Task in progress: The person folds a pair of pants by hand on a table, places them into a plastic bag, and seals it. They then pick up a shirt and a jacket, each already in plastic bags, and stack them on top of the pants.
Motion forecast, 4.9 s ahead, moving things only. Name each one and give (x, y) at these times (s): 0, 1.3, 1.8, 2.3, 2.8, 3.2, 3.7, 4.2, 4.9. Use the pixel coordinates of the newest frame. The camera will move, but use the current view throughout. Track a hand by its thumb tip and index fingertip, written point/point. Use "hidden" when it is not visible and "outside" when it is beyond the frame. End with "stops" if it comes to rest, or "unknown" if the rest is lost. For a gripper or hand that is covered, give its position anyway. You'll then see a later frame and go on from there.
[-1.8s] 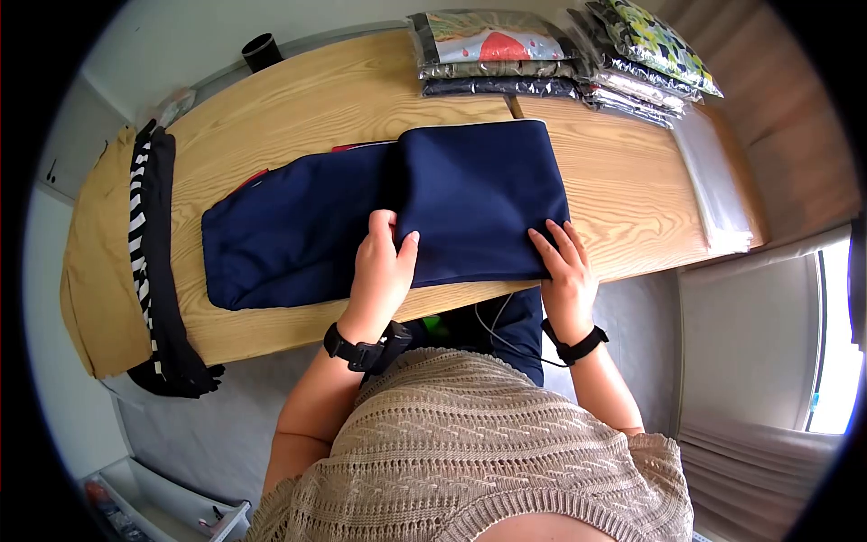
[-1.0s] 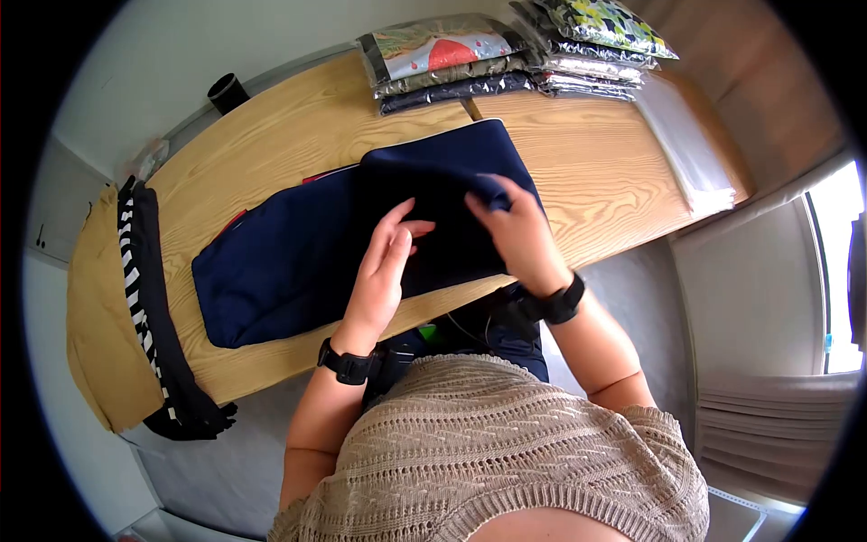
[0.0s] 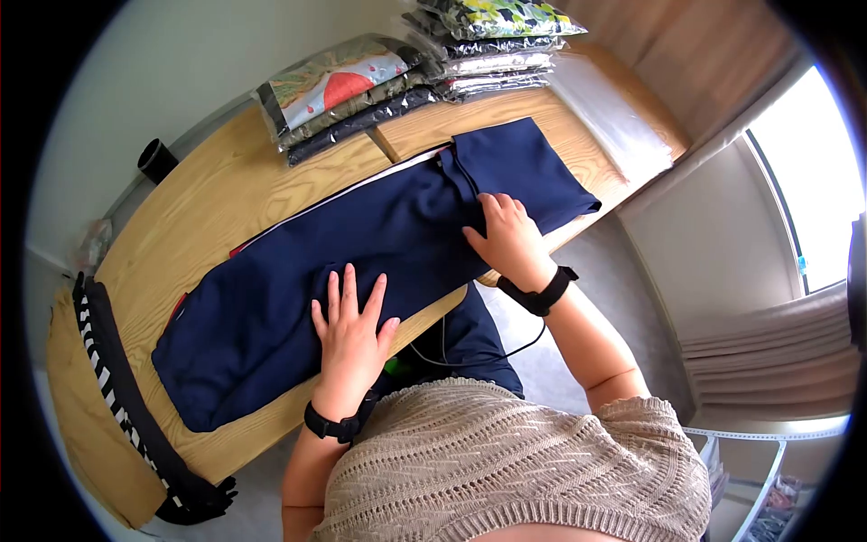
navy blue track pants: (373, 247) (371, 247) (381, 244) (364, 252) (300, 299) (288, 307) (288, 311) (292, 298) (369, 247)
right hand: (471, 226)/(485, 199) (569, 188)/(587, 189) (580, 188)/(580, 188) (520, 206)/(514, 189) (393, 309)/(349, 285) (444, 286)/(401, 256) (441, 288)/(397, 261) (338, 340)/(308, 291) (575, 194)/(567, 183)

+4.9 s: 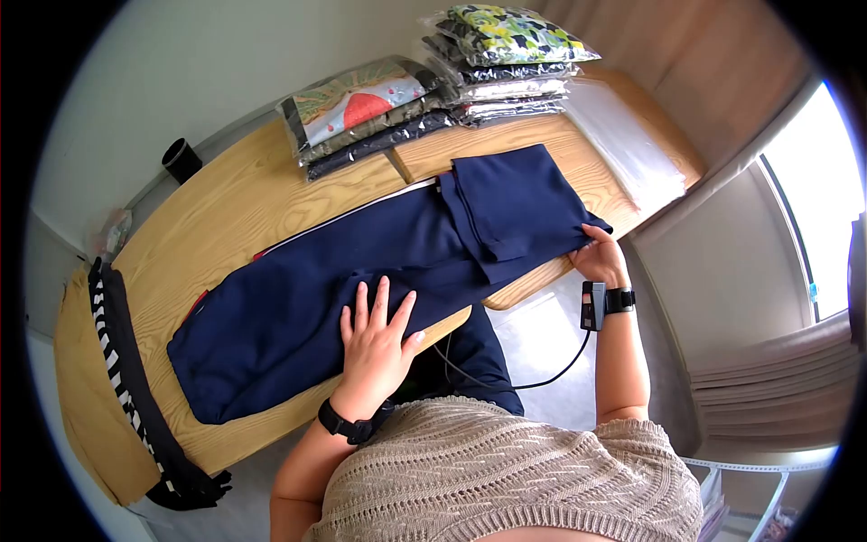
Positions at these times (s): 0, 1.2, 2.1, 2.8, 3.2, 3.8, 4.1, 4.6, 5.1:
navy blue track pants: (379, 264) (402, 249) (420, 251) (408, 255) (415, 252) (412, 259) (409, 260) (371, 274) (322, 312)
right hand: (583, 221)/(576, 210) (541, 145)/(544, 149) (597, 236)/(590, 213) (598, 228)/(588, 211) (608, 213)/(602, 211) (600, 214)/(587, 214) (557, 221)/(538, 220) (528, 228)/(530, 213) (431, 315)/(397, 305)

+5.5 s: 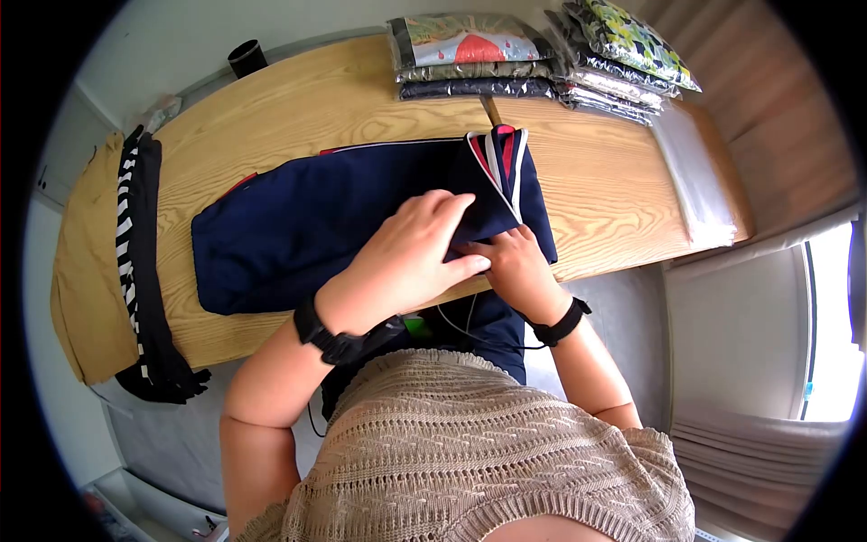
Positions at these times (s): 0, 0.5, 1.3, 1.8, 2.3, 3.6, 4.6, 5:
navy blue track pants: (373, 217) (407, 212) (377, 214) (358, 221) (354, 222) (455, 196) (486, 188) (485, 188)
left hand: (475, 253)/(469, 197) (404, 159)/(408, 151) (387, 233)/(393, 205) (203, 273)/(186, 260) (203, 258)/(214, 259) (424, 298)/(442, 249) (416, 295)/(453, 244) (418, 290)/(451, 240)
right hand: (485, 255)/(459, 244) (493, 255)/(455, 235) (538, 251)/(514, 222) (456, 275)/(421, 226) (434, 275)/(402, 232) (527, 246)/(527, 242) (691, 202)/(693, 200) (693, 193)/(695, 200)

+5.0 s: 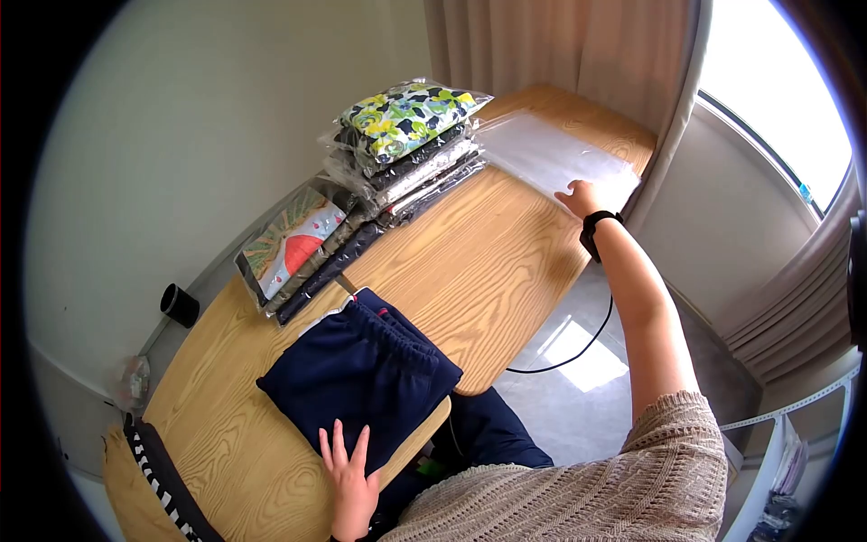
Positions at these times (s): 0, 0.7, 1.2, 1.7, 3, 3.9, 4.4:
navy blue track pants: (362, 377) (354, 381) (297, 433) (321, 422) (427, 378) (428, 407) (427, 406)
clear plastic bag: (555, 159) (548, 155) (255, 412) (265, 431) (270, 449) stops
left hand: (374, 470)/(366, 429) (384, 466)/(362, 427) (247, 498)/(250, 480) (219, 485)/(198, 464) (365, 475)/(347, 440) (375, 418)/(383, 404) (374, 415)/(385, 404)
right hand: (562, 188)/(569, 190) (551, 150)/(537, 148) (312, 496)/(319, 501) (343, 394)/(332, 361) (489, 350)/(477, 327) (502, 388)/(483, 323) (492, 383)/(480, 321)

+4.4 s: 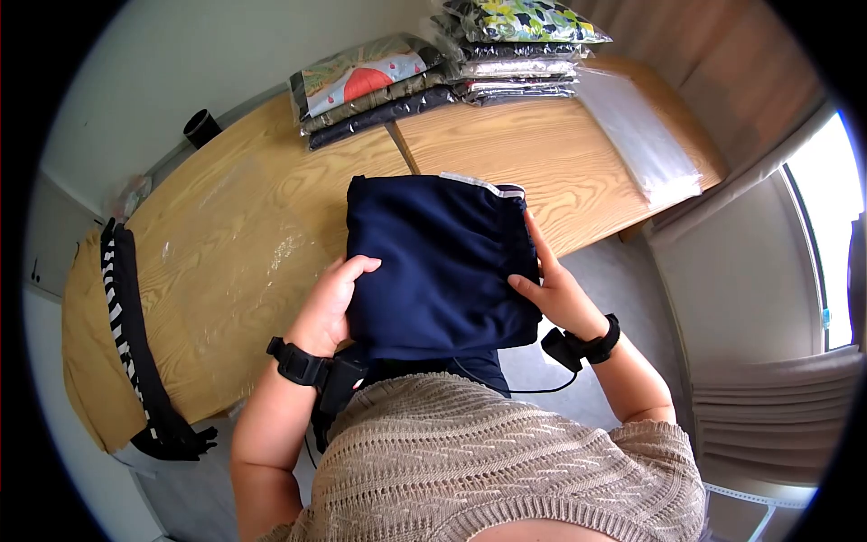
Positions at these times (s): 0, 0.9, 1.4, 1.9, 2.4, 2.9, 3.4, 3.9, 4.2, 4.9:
navy blue track pants: (440, 267) (462, 229) (457, 264) (434, 237) (248, 309) (263, 313) (269, 280) (261, 285) (259, 278) (264, 277)
clear plastic bag: (237, 264) (237, 264) (237, 264) (229, 275) (194, 246) (180, 255) (205, 217) (205, 211) (173, 216) (180, 223)
left hand: (376, 257)/(391, 253) (505, 336)/(488, 242) (360, 358)/(357, 310) (258, 372)/(244, 334) (206, 322)/(195, 267) (203, 319)/(179, 258) (218, 302)/(210, 267) (204, 274)/(195, 237) (193, 272)/(170, 227) (217, 292)/(207, 234)
right hand: (511, 277)/(527, 210) (513, 237)/(495, 221) (485, 265)/(486, 234) (464, 253)/(475, 207) (312, 323)/(273, 292) (288, 298)/(273, 267) (284, 262)/(282, 231) (279, 268)/(275, 232) (281, 266)/(269, 233) (278, 254)/(271, 217)

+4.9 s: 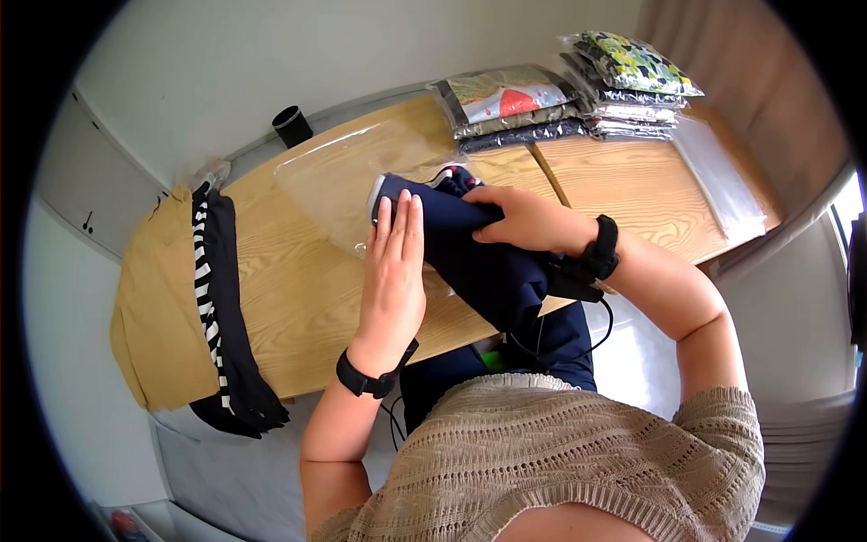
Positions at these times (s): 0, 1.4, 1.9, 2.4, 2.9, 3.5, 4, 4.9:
navy blue track pants: (467, 248) (430, 211) (407, 217) (379, 254) (370, 275) (369, 263) (358, 272) (348, 266)
clear plastic bag: (355, 183) (393, 172) (387, 185) (370, 257) (371, 270) (371, 265) (363, 275) (358, 269)
left hand: (399, 257)/(416, 195) (453, 325)/(496, 293) (384, 331)/(358, 305) (379, 363)/(346, 340) (379, 370)/(355, 350) (374, 375)/(369, 363) (368, 386)/(346, 376) (302, 339)/(314, 365)
right hand: (478, 231)/(466, 199) (461, 240)/(462, 194) (438, 225)/(439, 189) (378, 229)/(383, 201) (419, 240)/(399, 207) (400, 315)/(360, 307) (428, 334)/(413, 324) (441, 225)/(445, 235)

